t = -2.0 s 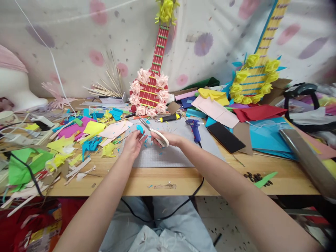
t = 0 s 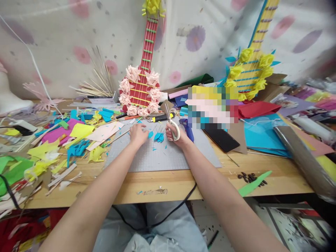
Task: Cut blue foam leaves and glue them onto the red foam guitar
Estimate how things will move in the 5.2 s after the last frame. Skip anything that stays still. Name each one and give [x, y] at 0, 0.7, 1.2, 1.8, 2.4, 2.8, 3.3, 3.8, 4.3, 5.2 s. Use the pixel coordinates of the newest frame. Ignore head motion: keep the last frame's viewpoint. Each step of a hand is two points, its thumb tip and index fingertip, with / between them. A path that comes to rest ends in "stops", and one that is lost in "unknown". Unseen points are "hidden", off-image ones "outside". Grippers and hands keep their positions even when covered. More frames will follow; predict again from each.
white-handled scissors: [172, 124] [172, 125] [164, 128] [152, 134] [152, 135] [153, 134] [155, 135] [149, 125] [149, 123] [151, 133]
blue foam leaf: hidden hidden [140, 132] [138, 132] [141, 133] [141, 134] [141, 136] [143, 139] [138, 144] [136, 131]
left hand: [146, 131]/[146, 127] [141, 125]/[143, 124] [140, 129]/[137, 125] [136, 129]/[127, 124] [140, 129]/[132, 123] [140, 130]/[133, 125] [142, 132]/[136, 127] [144, 136]/[138, 128] [143, 137]/[140, 131] [135, 129]/[127, 126]

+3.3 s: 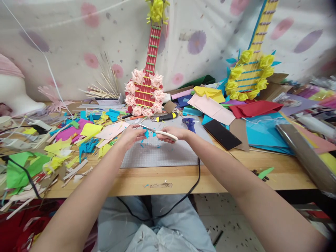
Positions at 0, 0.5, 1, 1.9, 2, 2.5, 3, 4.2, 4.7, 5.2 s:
white-handled scissors: [160, 132] [155, 123] [151, 122] [151, 132] [152, 132] [153, 133] [155, 133] [150, 124] [140, 124] [131, 127]
blue foam leaf: [146, 134] [148, 137] [144, 141] [141, 129] [142, 129] [144, 128] [143, 128] [142, 136] [138, 138] [119, 137]
left hand: [147, 130]/[142, 126] [149, 134]/[144, 127] [148, 135]/[146, 129] [141, 128]/[133, 125] [141, 127]/[133, 125] [143, 127]/[136, 125] [142, 127]/[136, 125] [143, 133]/[135, 129] [140, 135]/[133, 131] [117, 136]/[110, 136]
right hand: [155, 137]/[163, 139] [147, 129]/[153, 130] [143, 126]/[150, 123] [150, 132]/[154, 138] [151, 136]/[155, 140] [149, 134]/[153, 141] [151, 135]/[156, 140] [141, 130]/[149, 127] [139, 131]/[143, 125] [132, 131]/[137, 129]

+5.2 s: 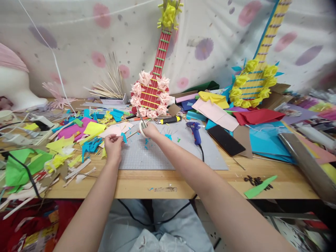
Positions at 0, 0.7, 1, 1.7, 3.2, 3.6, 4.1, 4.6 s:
white-handled scissors: [141, 128] [132, 137] [123, 126] stops
blue foam leaf: [124, 138] [119, 138] [157, 140] [176, 124] [166, 131] [163, 134] [160, 132] [158, 134]
left hand: [122, 136]/[114, 135] [120, 136]/[111, 135] [155, 137]/[151, 133] [145, 137]/[146, 133] [161, 133]/[154, 126] [157, 132]/[149, 128] [159, 135]/[155, 126] [157, 133]/[152, 127]
right hand: [137, 133]/[142, 130] [138, 133]/[136, 129] [156, 132]/[151, 126] [170, 131]/[168, 131] [166, 134]/[163, 132] [166, 133]/[165, 134] stops

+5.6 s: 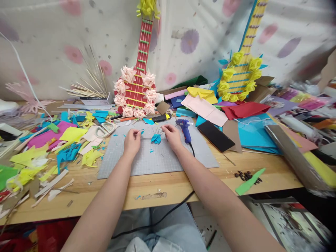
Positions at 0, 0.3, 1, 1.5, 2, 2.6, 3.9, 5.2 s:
white-handled scissors: [104, 130] [104, 130] [104, 130] [104, 130] [104, 130] [104, 130] [100, 130] [153, 132]
blue foam leaf: [142, 132] [141, 129] [141, 129] [141, 129] [139, 132] [138, 134] [73, 142] [121, 131]
thin wire stem: [159, 130] [153, 131] [153, 132] [149, 133] [148, 133] [148, 134] hidden hidden
left hand: [141, 132]/[140, 133] [147, 134]/[144, 135] [146, 130]/[144, 134] [148, 132]/[144, 130] [149, 133]/[142, 129] [149, 133]/[140, 131] [85, 134]/[74, 142] [134, 128]/[130, 129]
right hand: [161, 127]/[162, 129] [155, 131]/[156, 133] [156, 131]/[159, 133] [155, 132]/[157, 134] [154, 133]/[156, 135] [153, 133]/[154, 135] [108, 130]/[109, 129] [150, 136]/[156, 130]

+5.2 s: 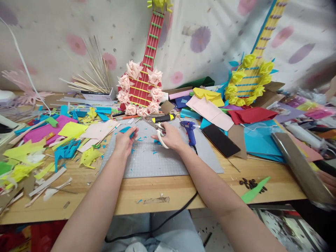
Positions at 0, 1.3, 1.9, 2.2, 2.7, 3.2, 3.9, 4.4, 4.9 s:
white-handled scissors: [159, 132] [156, 135] [156, 136] [155, 135] [159, 132] [165, 126] [167, 127] stops
blue foam leaf: [125, 130] [136, 131] [136, 131] [136, 130] [134, 130] [125, 130] [139, 131] hidden hidden
left hand: [137, 127]/[133, 127] [148, 135]/[137, 129] [147, 135]/[139, 130] [147, 134]/[140, 131] [145, 132]/[136, 130] [135, 133]/[124, 127] [138, 133]/[130, 120] [155, 134]/[154, 132] [157, 133]/[155, 133]
right hand: [153, 136]/[159, 130] [152, 143]/[154, 131] [155, 139]/[156, 135] [154, 139]/[155, 135] [158, 135]/[159, 132] [163, 127]/[165, 129] [164, 126]/[166, 129] [166, 125]/[169, 128] [166, 125]/[169, 126]

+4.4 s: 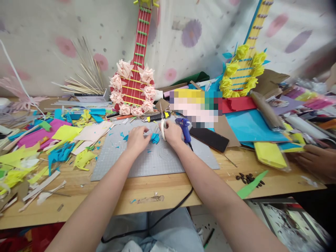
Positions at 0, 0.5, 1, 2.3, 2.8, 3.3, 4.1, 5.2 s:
white-handled scissors: [162, 125] [162, 125] [155, 130] [149, 134] [149, 134] [151, 128] [125, 118] [127, 122]
thin wire stem: hidden hidden [134, 122] [142, 130] [141, 130] [119, 122] hidden hidden
left hand: [149, 134]/[148, 131] [152, 132]/[150, 132] [137, 126]/[134, 124] [143, 133]/[141, 130] [143, 132]/[142, 129] [119, 124]/[116, 123] [115, 126]/[111, 123] [125, 129]/[118, 126]
right hand: [160, 124]/[163, 127] [160, 124]/[164, 124] [151, 131]/[157, 126] [149, 137]/[151, 134] [150, 137]/[153, 134] [149, 132]/[155, 129] [125, 121]/[123, 119] [145, 130]/[145, 130]

